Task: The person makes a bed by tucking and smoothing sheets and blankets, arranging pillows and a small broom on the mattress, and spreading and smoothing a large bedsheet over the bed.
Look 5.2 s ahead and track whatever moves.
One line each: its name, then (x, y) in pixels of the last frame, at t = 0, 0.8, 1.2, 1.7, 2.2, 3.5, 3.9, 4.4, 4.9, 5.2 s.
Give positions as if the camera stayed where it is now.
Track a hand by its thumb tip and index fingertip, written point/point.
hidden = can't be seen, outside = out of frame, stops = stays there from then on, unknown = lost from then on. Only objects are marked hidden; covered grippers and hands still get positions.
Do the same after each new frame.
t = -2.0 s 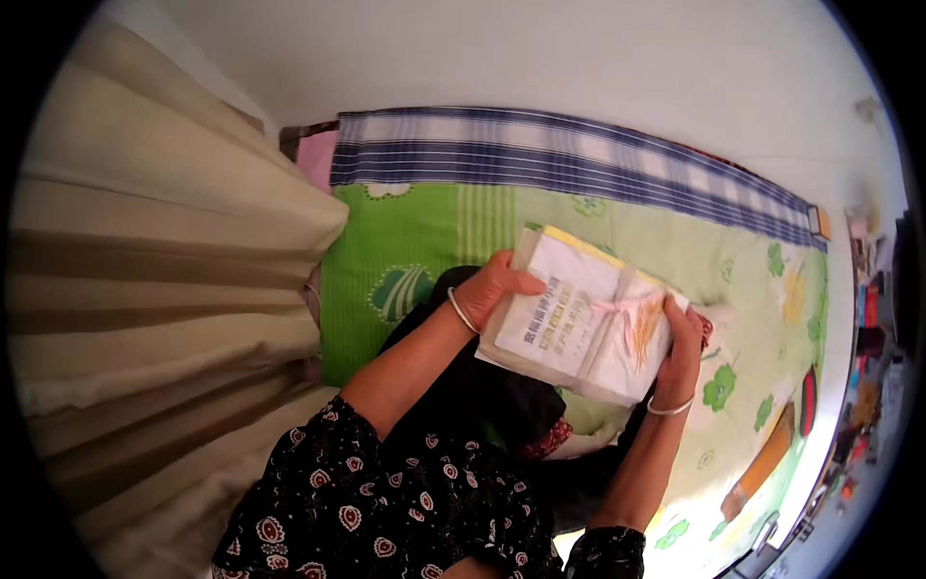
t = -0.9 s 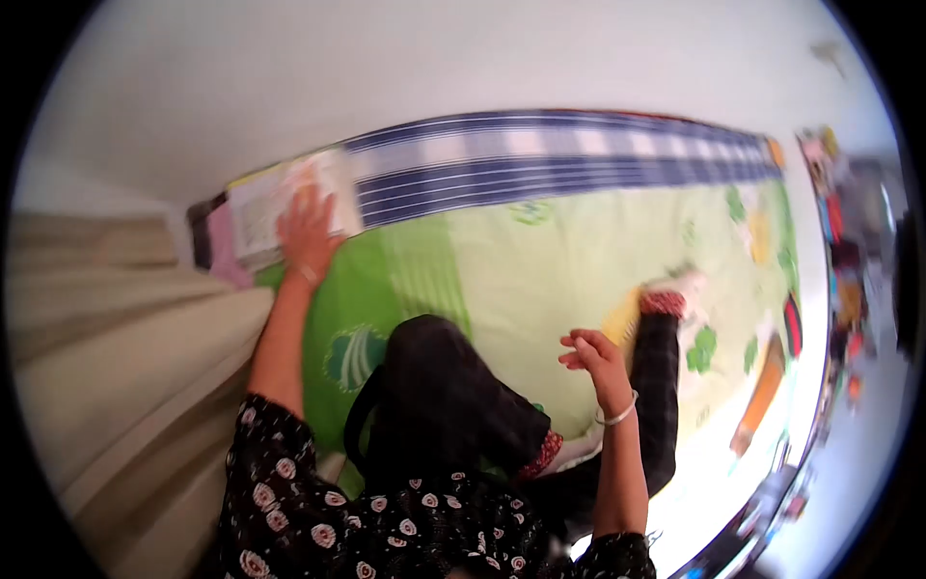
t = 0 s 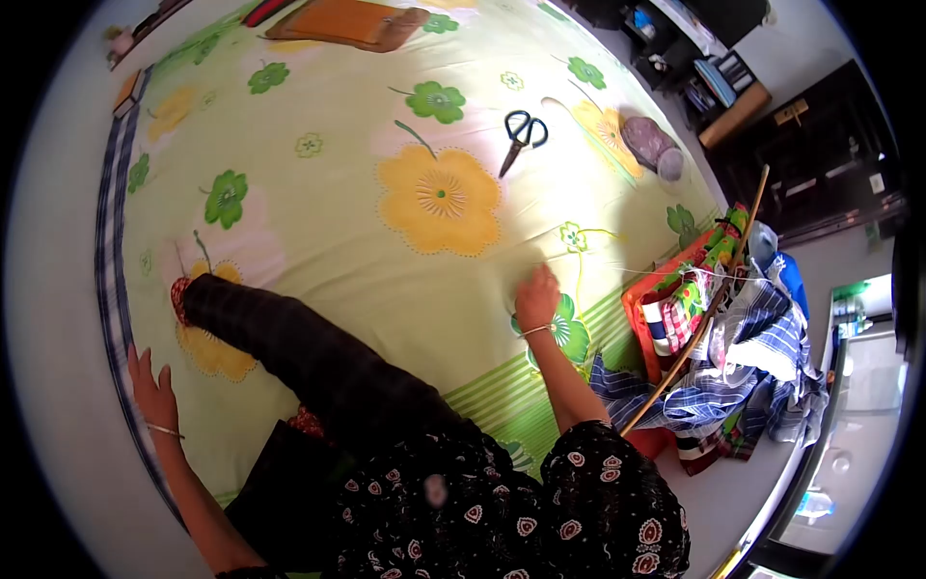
left hand: (158, 370)/(145, 352) (356, 136)/(355, 121) (471, 89)/(473, 73) (558, 93)/(562, 79) (578, 86)/(581, 72) (619, 70)/(622, 63) (622, 72)/(626, 65) (629, 72)/(629, 66) (636, 77)/(634, 71) (670, 130)/(670, 129)
right hand: (522, 284)/(536, 271) (576, 276)/(596, 269) (579, 265)/(599, 259) (581, 269)/(597, 272) (638, 136)/(653, 133) (633, 122)/(647, 130) (634, 123)/(646, 134) (667, 137)/(677, 145) stops

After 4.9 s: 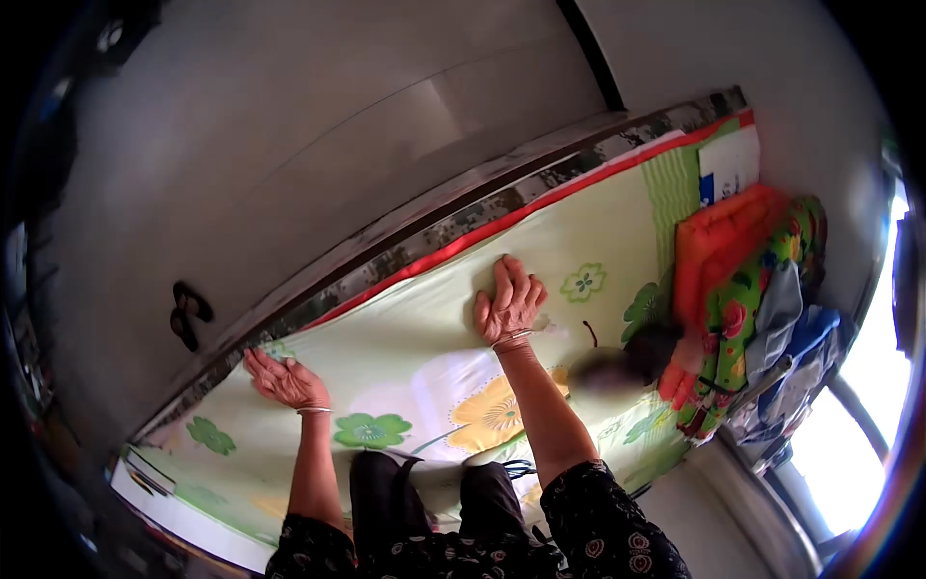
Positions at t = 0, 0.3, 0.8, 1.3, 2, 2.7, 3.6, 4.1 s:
left hand: (293, 352)/(261, 339) (427, 242)/(409, 219) (428, 229)/(411, 217) (431, 229)/(412, 220) (429, 233)/(409, 225) (430, 225)/(408, 222) (421, 168)/(407, 172) (441, 191)/(426, 186)
right hand: (483, 293)/(501, 261) (485, 295)/(503, 262) (493, 292)/(506, 262) (505, 289)/(516, 262) (501, 300)/(516, 272) (501, 311)/(522, 290) (323, 422)/(350, 429) (295, 420)/(304, 428)

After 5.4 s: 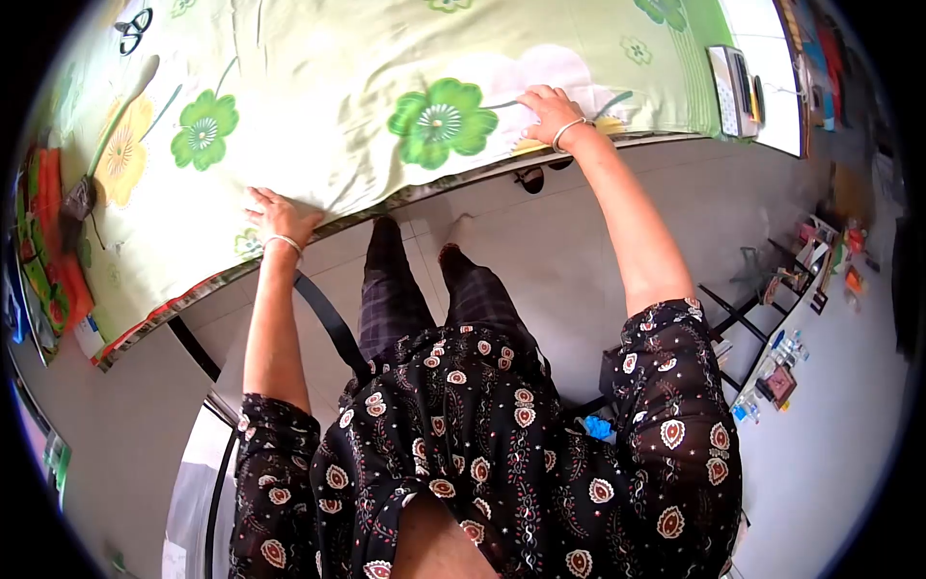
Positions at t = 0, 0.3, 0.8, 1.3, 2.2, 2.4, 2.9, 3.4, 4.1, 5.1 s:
green floral bedsheet: (333, 72) (333, 72) (333, 72) (333, 72) (333, 72) (333, 72) (333, 72) outside outside outside
left hand: (317, 217)/(256, 188) (317, 215)/(256, 188) (378, 173)/(326, 146) (438, 162)/(381, 120) (437, 162)/(381, 118) (431, 164)/(378, 118) (437, 162)/(384, 118) (551, 145)/(547, 121) (557, 147)/(557, 142) (578, 8)/outside
right hand: (528, 134)/(520, 101) (547, 130)/(537, 97) (567, 129)/(553, 92) (573, 129)/(554, 93) (581, 93)/(565, 69) (617, 71)/(612, 58) (635, 127)/(628, 97) (630, 113)/(626, 110) (624, 135)/(622, 133) (648, 119)/(643, 119)

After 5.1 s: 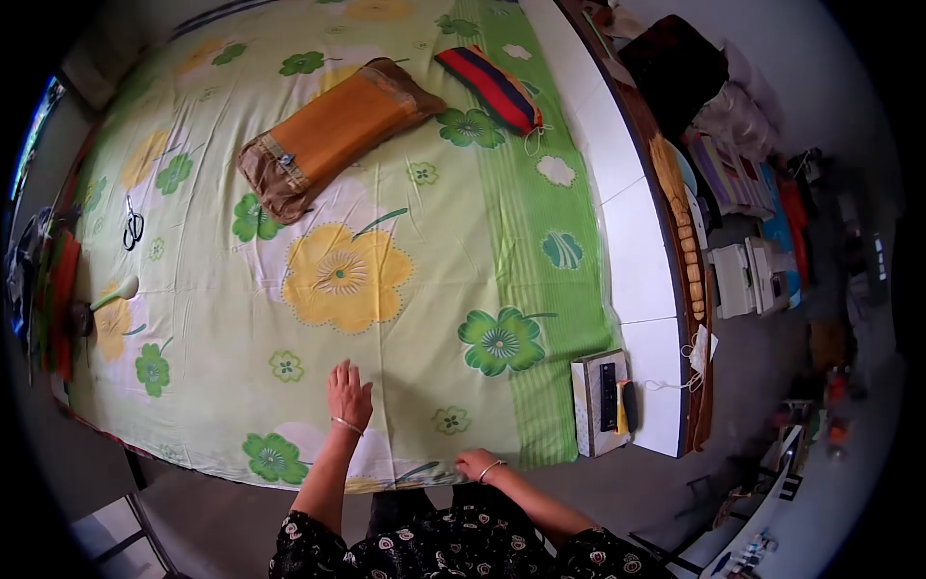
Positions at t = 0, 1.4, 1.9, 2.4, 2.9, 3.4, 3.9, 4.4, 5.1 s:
red, navy and tan striped pillow: (492, 88) (486, 90) (495, 132) (478, 237) (471, 243) (464, 241) (440, 248) stops
small straw hand broom: (683, 227) (683, 227) (683, 227) (683, 227) (683, 227) (683, 227) (683, 227) (683, 227) (628, 168)
green floral bedsheet: (311, 246) (311, 246) (311, 246) (311, 246) (311, 246) (368, 203) (364, 191) stops
left hand: (367, 387)/(357, 369) (430, 273)/(410, 249) (431, 273)/(411, 250) (466, 239)/(462, 236) (471, 260)/(466, 249) (458, 254)/(456, 243) (444, 274)/(438, 263) stops
right hand: (454, 467)/(456, 462) (511, 102)/(511, 108) (525, 168)/(523, 167) (507, 318)/(497, 308) (584, 231)/(596, 229) (601, 229)/(604, 223) (488, 199)/(491, 172) (567, 210)/(584, 185) (633, 230)/(636, 224)

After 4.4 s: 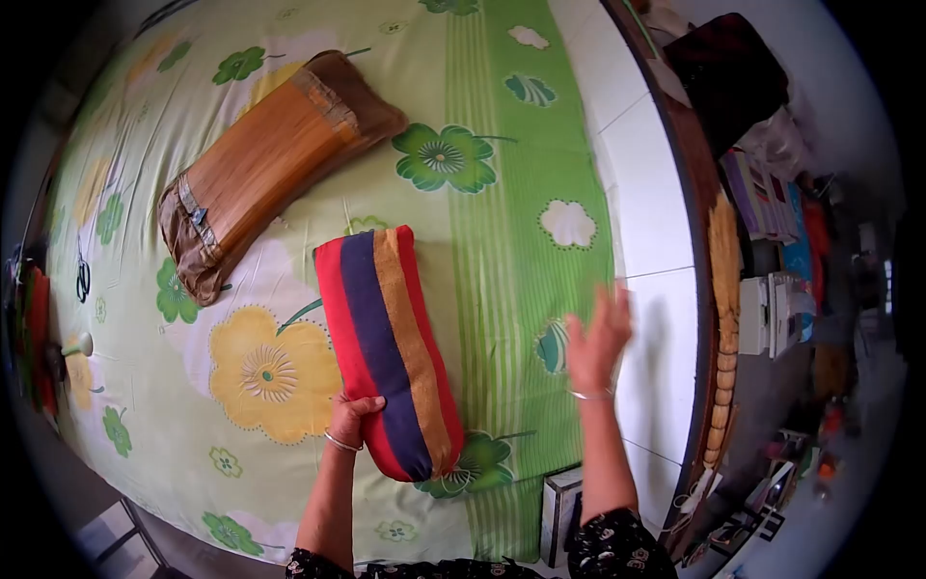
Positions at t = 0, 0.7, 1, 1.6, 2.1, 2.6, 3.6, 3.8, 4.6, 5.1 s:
red, navy and tan striped pillow: (386, 352) (396, 347) (394, 353) (396, 358) (400, 353) (359, 436) outside stops
brown bamboo mat pillow: (271, 168) (271, 168) (271, 168) (271, 168) (271, 168) (271, 168) (271, 168) (271, 168) (263, 266) (297, 486)
small straw hand broom: (725, 318) (671, 240) (388, 82) (480, 91) (528, 220) stops
left hand: (382, 401)/(379, 379) (380, 403)/(377, 379) (380, 401)/(378, 379) (380, 400)/(377, 381) (377, 407)/(377, 384) (344, 511)/(336, 479) (241, 249)/(256, 254) (235, 223)/(253, 220) (193, 302)/(199, 292) (236, 539)/(235, 510)
right hand: (570, 320)/(603, 286) (659, 385)/(667, 370) (425, 160)/(429, 133) (489, 157)/(496, 140) (525, 321)/(547, 294) (436, 529)/(434, 505) (397, 319)/(400, 309) (396, 321)/(399, 310) (419, 282)/(383, 290) (428, 502)/(421, 491)

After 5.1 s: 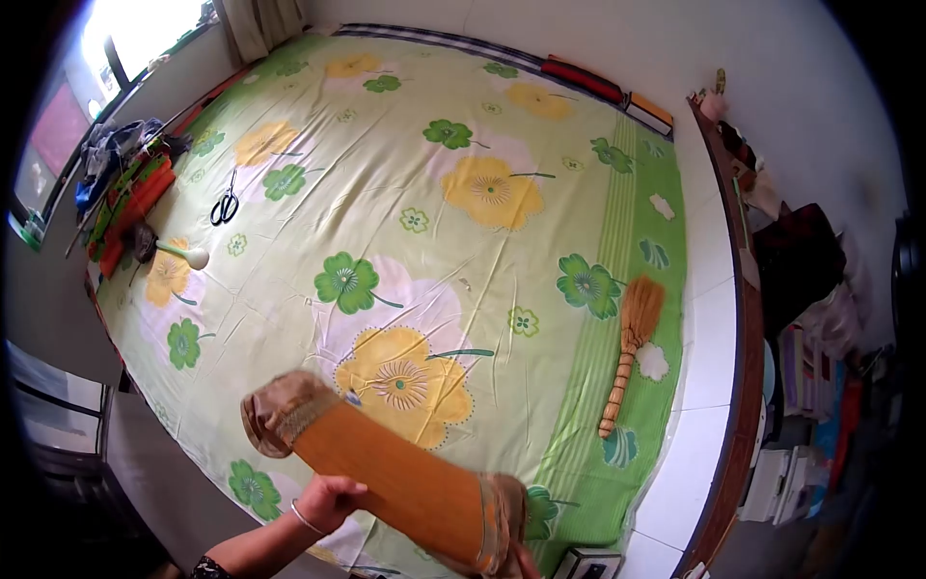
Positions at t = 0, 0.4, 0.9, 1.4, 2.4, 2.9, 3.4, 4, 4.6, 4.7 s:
brown bamboo mat pillow: (394, 475) (480, 51) (490, 52) hidden hidden hidden hidden hidden hidden hidden
small straw hand broom: (629, 352) (629, 352) (629, 352) (627, 354) (605, 506) (586, 539) (558, 529) stops
green floral bedsheet: (405, 261) (405, 261) (405, 261) (405, 261) (405, 261) (405, 261) (405, 261) (309, 435) (253, 355) (256, 354)
left hand: (361, 486)/(369, 464) (366, 26)/(386, 15) (364, 377)/(360, 365) (397, 428)/(381, 399) (398, 433)/(383, 407) (386, 553)/(409, 535) (324, 554)/(339, 537) (236, 493)/(236, 496) (236, 498)/(234, 499) (229, 487)/(230, 490)
right hand: (494, 524)/(483, 518) (638, 133)/(620, 131) (559, 407)/(567, 399) (595, 431)/(613, 431) (541, 536)/(545, 544) (523, 571)/(525, 578) (385, 571)/(396, 559) (329, 563)/(324, 557) (302, 549)/(300, 547) (302, 546)/(299, 545)

